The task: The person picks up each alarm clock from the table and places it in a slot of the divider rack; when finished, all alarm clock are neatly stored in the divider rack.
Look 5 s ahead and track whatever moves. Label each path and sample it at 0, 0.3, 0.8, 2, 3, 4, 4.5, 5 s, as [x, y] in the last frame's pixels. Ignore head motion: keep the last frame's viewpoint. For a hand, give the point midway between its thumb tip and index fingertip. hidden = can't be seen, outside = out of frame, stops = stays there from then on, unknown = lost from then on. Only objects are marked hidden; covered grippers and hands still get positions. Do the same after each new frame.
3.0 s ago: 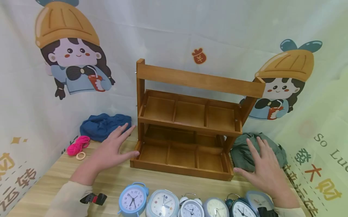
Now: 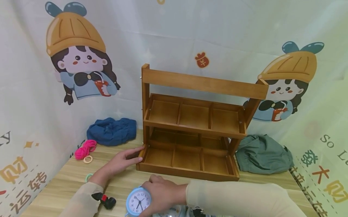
light blue round alarm clock: [139, 202] [140, 201] [149, 174] [159, 152] stops
pale rounded-square alarm clock with colored dots: [170, 212] [170, 212] [170, 212] [170, 212] [170, 212] [168, 205] [178, 163] [187, 153]
right hand: [139, 195] [139, 194] [147, 170] [157, 149] [162, 180] [163, 198] [174, 159] [182, 150]

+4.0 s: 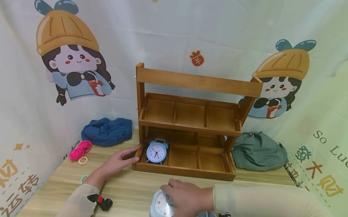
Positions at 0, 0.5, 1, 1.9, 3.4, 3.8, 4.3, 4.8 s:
pale rounded-square alarm clock with colored dots: [165, 205] [175, 162] [183, 152] [182, 157] stops
right hand: [160, 197] [170, 159] [178, 149] [177, 153] [185, 179] [187, 198] [185, 204] [184, 199]

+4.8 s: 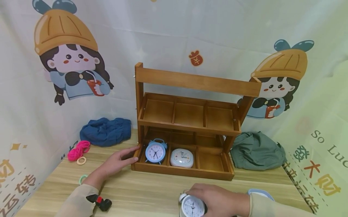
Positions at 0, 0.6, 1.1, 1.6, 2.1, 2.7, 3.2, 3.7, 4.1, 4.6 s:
white twin-bell alarm clock: [193, 206] [204, 165] [211, 157] [211, 159] stops
lavender-gray round alarm clock with wire stand: [218, 210] [218, 210] [218, 210] [218, 210] [218, 210] [218, 210] [217, 209] [210, 203] [191, 153] [169, 112]
right hand: [183, 199] [196, 162] [203, 153] [202, 156] [203, 153] [204, 179] [205, 203] [198, 195] [181, 150] [163, 111]

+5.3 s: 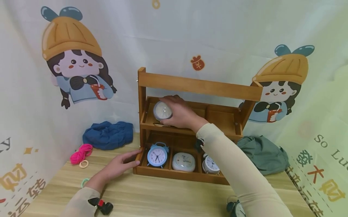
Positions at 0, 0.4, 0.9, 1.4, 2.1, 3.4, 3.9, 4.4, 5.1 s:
dark teal twin-bell alarm clock: [238, 210] [238, 210] [238, 210] [238, 210] [238, 210] [241, 211] [224, 183] [206, 134] [194, 115]
right hand: [157, 110] [156, 110] [157, 111] [176, 127] [212, 174] [225, 206] [210, 178] [196, 133] [186, 114]

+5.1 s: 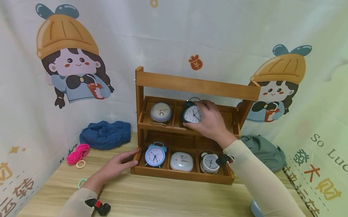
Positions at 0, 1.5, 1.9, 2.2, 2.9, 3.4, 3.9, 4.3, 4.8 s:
periwinkle blue square alarm clock: [258, 209] [258, 209] [258, 209] [258, 209] [264, 208] [261, 208] [252, 199] [244, 163] [224, 123]
right hand: [184, 113] [195, 121] [223, 145] [232, 167] [247, 198] [246, 199] [236, 191] [228, 160] [212, 122]

